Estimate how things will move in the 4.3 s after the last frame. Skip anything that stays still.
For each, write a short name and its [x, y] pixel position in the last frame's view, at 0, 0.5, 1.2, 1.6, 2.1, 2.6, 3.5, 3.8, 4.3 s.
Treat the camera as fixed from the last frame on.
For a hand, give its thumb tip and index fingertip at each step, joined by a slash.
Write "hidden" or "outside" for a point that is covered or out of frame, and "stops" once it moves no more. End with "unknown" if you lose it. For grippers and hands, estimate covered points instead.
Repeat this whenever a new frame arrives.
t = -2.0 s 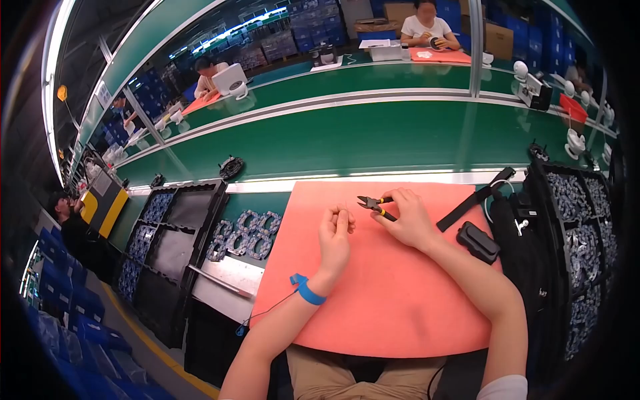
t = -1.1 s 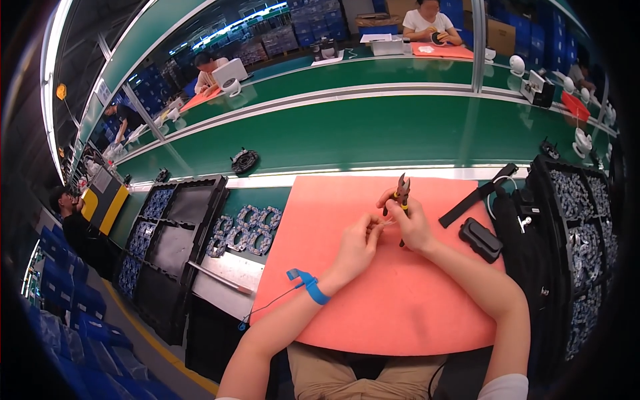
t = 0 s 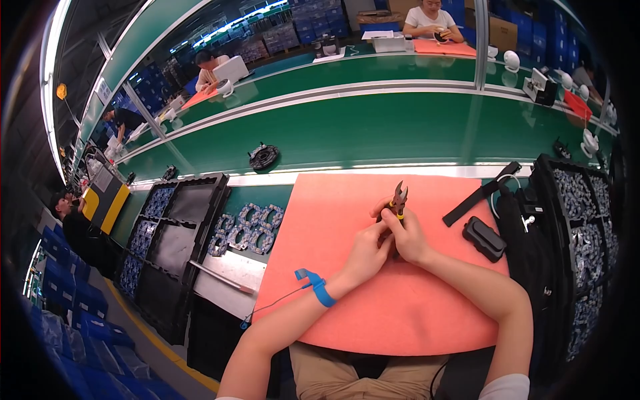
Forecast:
thin white plastic strips: hidden hidden hidden hidden hidden [362, 194] [368, 209] [368, 209] hidden
left hand: [390, 234]/[394, 227] [392, 235]/[396, 228] [372, 214]/[381, 218] [373, 217]/[377, 218] [353, 203]/[361, 205] [358, 200]/[360, 198] [366, 207]/[354, 206] [368, 210]/[356, 211] [368, 211]/[358, 209]
right hand: [384, 210]/[379, 214] [386, 209]/[382, 211] [380, 213]/[374, 210] [380, 207]/[374, 211] [390, 205]/[395, 195] [389, 212]/[396, 200] [386, 219]/[393, 205] [386, 220]/[394, 208] [386, 221]/[396, 218]

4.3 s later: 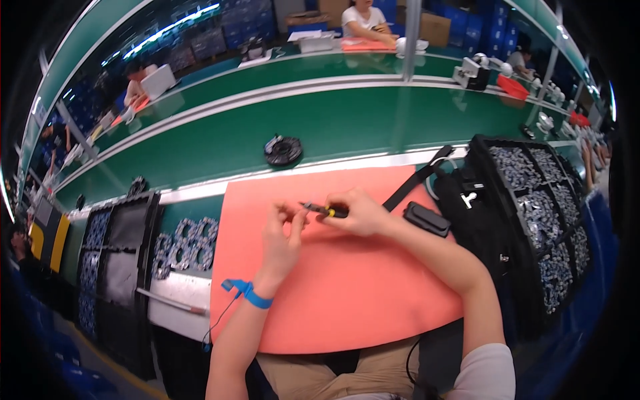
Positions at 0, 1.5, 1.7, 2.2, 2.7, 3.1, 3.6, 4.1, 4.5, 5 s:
black and yellow cutting pliers: [328, 211] [358, 368] hidden hidden hidden hidden [354, 352] [318, 273] [272, 222] [270, 223]
left hand: [302, 211]/[292, 211] [326, 371]/[331, 375] [328, 344]/[334, 346] [323, 328]/[317, 315] [311, 330]/[311, 316] [302, 328]/[309, 315] [301, 320]/[318, 309] [290, 347]/[296, 350] [262, 354]/[267, 357] [189, 286]/[186, 285]
right hand: [322, 219]/[332, 214] [348, 376]/[361, 369] [343, 352]/[355, 356] [341, 344]/[345, 351] [345, 348]/[349, 356] [351, 353]/[354, 361] [346, 352]/[350, 360] [307, 296]/[311, 282] [266, 236]/[271, 211] [266, 235]/[270, 211]

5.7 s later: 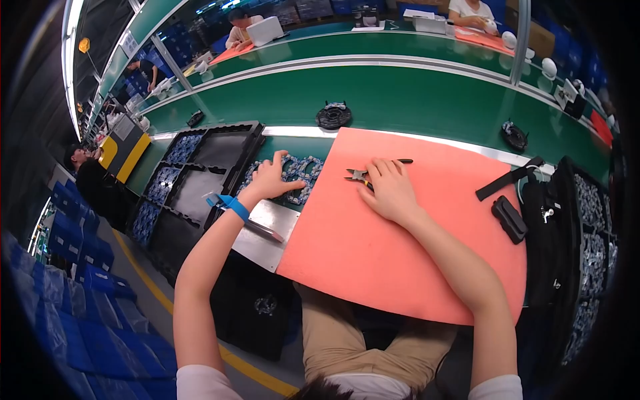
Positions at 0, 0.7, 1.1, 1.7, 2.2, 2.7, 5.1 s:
blue ring-shaped circuit boards: [287, 170] [282, 163] [279, 160] [284, 160] [234, 163] [271, 169] [274, 174]
left hand: [304, 186]/[281, 156] [287, 162]/[276, 162] [284, 169]/[272, 152] [300, 163]/[272, 148] [224, 143]/[237, 142] [270, 160]/[257, 152] [283, 353]/[290, 364]
right hand: [364, 186]/[372, 169] [348, 187]/[359, 171] [352, 186]/[361, 173] [372, 178]/[377, 163] [372, 182]/[376, 165] [368, 184]/[372, 170] [370, 185]/[373, 173]

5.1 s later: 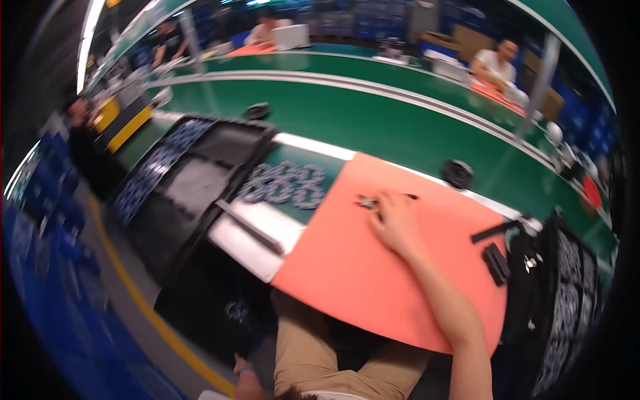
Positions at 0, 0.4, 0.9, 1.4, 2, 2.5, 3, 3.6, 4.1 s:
blue ring-shaped circuit boards: [310, 187] [310, 187] [310, 187] [310, 187] [310, 187] [310, 187] [308, 186] [333, 163] [363, 206]
left hand: [236, 362]/[242, 373] [229, 357]/[232, 362] [228, 358]/[230, 360] [222, 362]/[222, 362] [221, 361]/[220, 361] [199, 334]/[191, 331] [314, 196]/[301, 173] [330, 187]/[327, 150] [360, 220]/[358, 187]
right hand: [374, 212]/[379, 202] [379, 208]/[382, 191] [388, 209]/[392, 192] [380, 211]/[385, 194] [377, 210]/[382, 192] [377, 212]/[384, 196] [368, 212]/[374, 200] [368, 192]/[373, 190] [373, 171]/[360, 196]

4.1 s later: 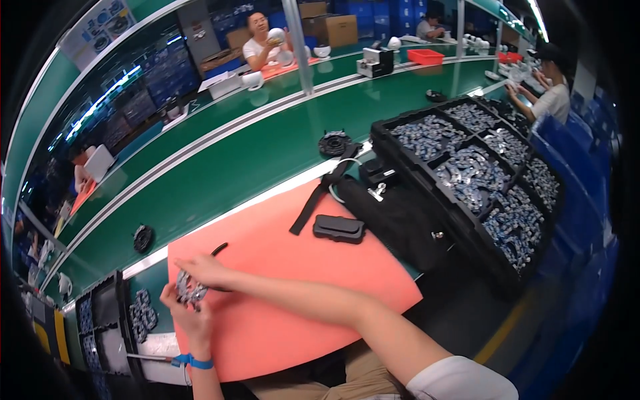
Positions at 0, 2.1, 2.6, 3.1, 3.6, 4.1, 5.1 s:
blue ring-shaped circuit boards: [189, 290] [188, 395] [192, 396] [199, 390] [203, 385] [205, 385] [209, 384]
left hand: [198, 299]/[171, 282] [182, 398]/[196, 399] [187, 399]/outside [193, 393]/[207, 396] [197, 390]/[211, 393] [199, 389]/[213, 393] [202, 388]/[217, 392]

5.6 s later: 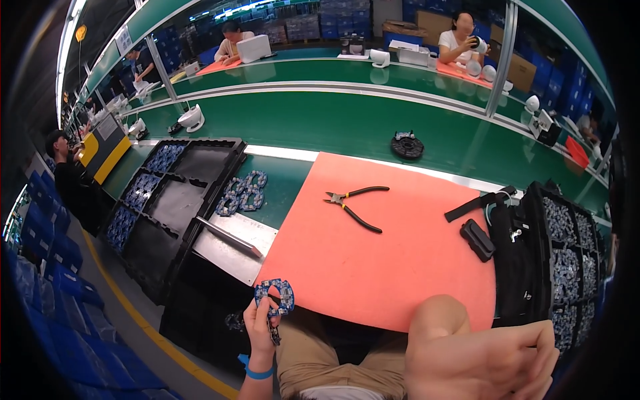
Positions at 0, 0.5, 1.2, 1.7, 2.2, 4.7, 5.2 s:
blue ring-shaped circuit boards: [274, 298] [276, 298] [277, 299] [273, 299] [275, 300] [278, 303] [266, 311]
left hand: [263, 298]/[273, 309] [265, 298]/[275, 309] [265, 299]/[275, 310] [256, 298]/[272, 308] [259, 300]/[274, 310] [265, 302]/[278, 312] [256, 310]/[270, 320]

